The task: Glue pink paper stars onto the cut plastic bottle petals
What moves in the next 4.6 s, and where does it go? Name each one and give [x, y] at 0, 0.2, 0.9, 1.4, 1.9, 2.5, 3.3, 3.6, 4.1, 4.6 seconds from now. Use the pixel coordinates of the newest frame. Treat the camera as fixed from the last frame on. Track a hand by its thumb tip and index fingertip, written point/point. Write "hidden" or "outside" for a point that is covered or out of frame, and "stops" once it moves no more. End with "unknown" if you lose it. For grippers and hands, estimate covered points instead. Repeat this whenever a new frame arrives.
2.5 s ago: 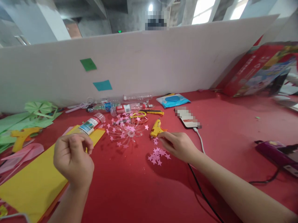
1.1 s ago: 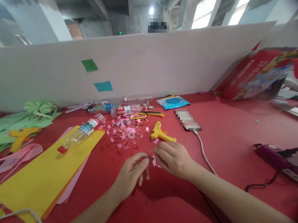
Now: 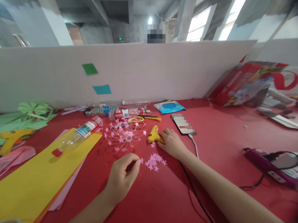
yellow hot glue gun: [155, 135] [157, 133] [155, 158] [156, 157] [157, 158] [158, 158] [150, 181] [138, 186] [141, 186] [141, 186]
pink paper star: [142, 161] [137, 159] [129, 149] [129, 149] [128, 149] [128, 149] [124, 149] [134, 156] [141, 164] [133, 150]
left hand: [139, 162]/[139, 168] [133, 160]/[134, 166] [126, 151]/[127, 158] [126, 151]/[128, 159] [126, 151]/[128, 159] [125, 151]/[127, 158] [119, 151]/[122, 157] [133, 154]/[131, 162] [140, 160]/[137, 172] [130, 149]/[132, 145]
right hand: [159, 142]/[160, 139] [162, 138]/[162, 139] [152, 166]/[156, 171] [153, 165]/[154, 173] [153, 166]/[156, 169] [152, 166]/[155, 169] [155, 185]/[156, 181] [145, 195]/[140, 179] [147, 165]/[144, 169] [138, 149]/[137, 153]

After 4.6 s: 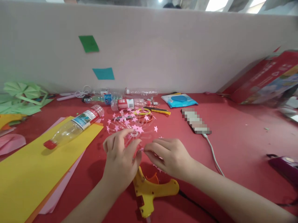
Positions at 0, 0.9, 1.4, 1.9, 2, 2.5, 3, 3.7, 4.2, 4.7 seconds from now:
left hand: [137, 147]/[139, 142] [136, 149]/[140, 147] [135, 149]/[140, 147] [135, 148]/[139, 148] [136, 147]/[139, 148] [137, 145]/[138, 146] [135, 145]/[138, 146] [136, 146]/[139, 146] [133, 143]/[137, 137] [104, 140]/[113, 145]
right hand: [148, 150]/[146, 153] [146, 148]/[144, 150] [145, 148]/[144, 150] [145, 147]/[144, 148] [147, 146]/[144, 148] [148, 147]/[143, 149] [148, 147]/[144, 148] [146, 146]/[143, 146] [147, 144]/[141, 142] [164, 149]/[161, 150]

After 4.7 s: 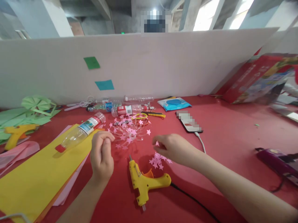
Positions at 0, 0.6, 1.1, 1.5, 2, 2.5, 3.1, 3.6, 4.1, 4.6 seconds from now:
yellow hot glue gun: [144, 183] [144, 183] [144, 183] [144, 183] [142, 183] [141, 184] [158, 170] [159, 166] stops
pink paper star: hidden hidden [150, 160] [141, 157] [134, 150] [123, 144] [129, 143] stops
left hand: [106, 139]/[113, 143] [111, 140]/[115, 144] [140, 161]/[142, 165] [142, 159]/[143, 164] [131, 151]/[129, 162] [120, 145]/[124, 147] [126, 146]/[128, 152] stops
right hand: [158, 147]/[156, 148] [161, 155]/[160, 157] [153, 157]/[150, 161] [150, 165]/[140, 158] [145, 196]/[149, 179] [159, 194]/[148, 184] [153, 177]/[155, 170] [153, 172]/[162, 174] stops

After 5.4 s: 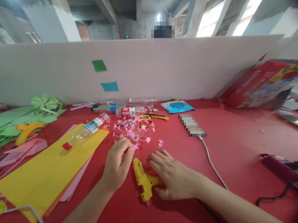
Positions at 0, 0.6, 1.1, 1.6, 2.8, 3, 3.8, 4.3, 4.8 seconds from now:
pink paper star: [135, 147] [138, 153] [140, 146] [142, 148] [141, 148] [141, 148] [140, 145] [140, 144] [139, 142]
left hand: [131, 147]/[131, 157] [134, 151]/[133, 162] [136, 148]/[138, 143] [137, 149]/[140, 147] [136, 148]/[139, 148] [136, 148]/[139, 148] [137, 146]/[139, 147] [136, 144]/[139, 146] [131, 143]/[135, 137]
right hand: [155, 188]/[149, 172] [145, 155]/[143, 158] [144, 145]/[144, 149] [146, 149]/[143, 151] [144, 146]/[143, 150] [144, 147]/[143, 150] [144, 144]/[143, 147] [144, 145]/[143, 147] [145, 143]/[143, 144]

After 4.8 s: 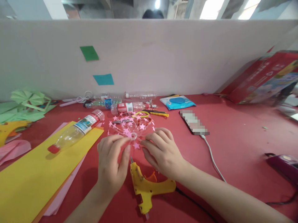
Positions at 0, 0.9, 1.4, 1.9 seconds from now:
cut plastic bottle flower with pink stars: [132, 133] [132, 131] [143, 136] [131, 137]
left hand: [128, 147]/[132, 139] [132, 142]/[128, 132] [136, 133]/[135, 126] [119, 132]/[120, 127]
right hand: [144, 146]/[141, 147] [146, 124]/[146, 126] [167, 130]/[161, 125] [170, 129]/[167, 130]

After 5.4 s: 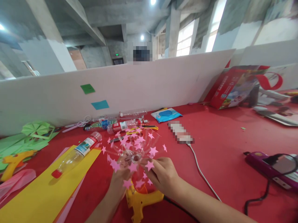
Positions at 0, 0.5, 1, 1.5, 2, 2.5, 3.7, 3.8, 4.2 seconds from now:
cut plastic bottle flower with pink stars: [134, 155] [128, 153] [133, 156] [129, 153] [129, 156] [131, 154] [132, 152] [132, 152] [129, 152]
right hand: [147, 165]/[142, 168] [143, 171]/[141, 171] [149, 166]/[140, 167] [146, 170]/[141, 171] [145, 169]/[139, 173] [145, 166]/[145, 176] [143, 163]/[148, 172] [143, 163]/[148, 172] [141, 169]/[141, 162]

